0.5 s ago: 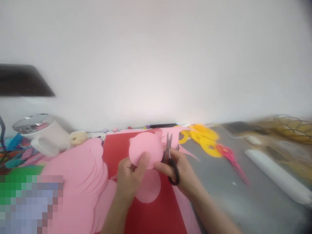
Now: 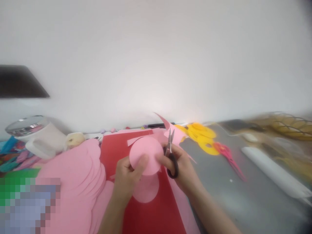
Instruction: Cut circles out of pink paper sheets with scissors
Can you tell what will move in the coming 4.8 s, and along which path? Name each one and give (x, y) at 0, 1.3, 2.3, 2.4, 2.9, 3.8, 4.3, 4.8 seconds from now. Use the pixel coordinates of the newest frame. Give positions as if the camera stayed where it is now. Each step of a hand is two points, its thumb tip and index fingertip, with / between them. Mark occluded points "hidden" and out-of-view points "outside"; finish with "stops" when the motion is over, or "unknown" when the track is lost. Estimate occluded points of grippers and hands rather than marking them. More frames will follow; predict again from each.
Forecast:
black-handled scissors: (170, 153) (163, 159) (160, 165) (160, 165) (159, 165) (160, 164) (171, 154) (166, 157)
pink paper circle with trailing offcut: (147, 155) (138, 155) (139, 157) (139, 157) (138, 157) (138, 158) (141, 158) (138, 158)
left hand: (149, 158)/(138, 176) (138, 152)/(132, 173) (135, 154)/(124, 178) (135, 155)/(123, 178) (135, 154)/(122, 176) (135, 154)/(121, 175) (143, 154)/(136, 169) (143, 153)/(139, 160)
right hand: (154, 155)/(164, 158) (147, 167)/(157, 165) (148, 179)/(157, 173) (147, 178)/(155, 172) (147, 179)/(157, 172) (146, 174)/(157, 173) (152, 159)/(159, 154) (149, 165)/(156, 158)

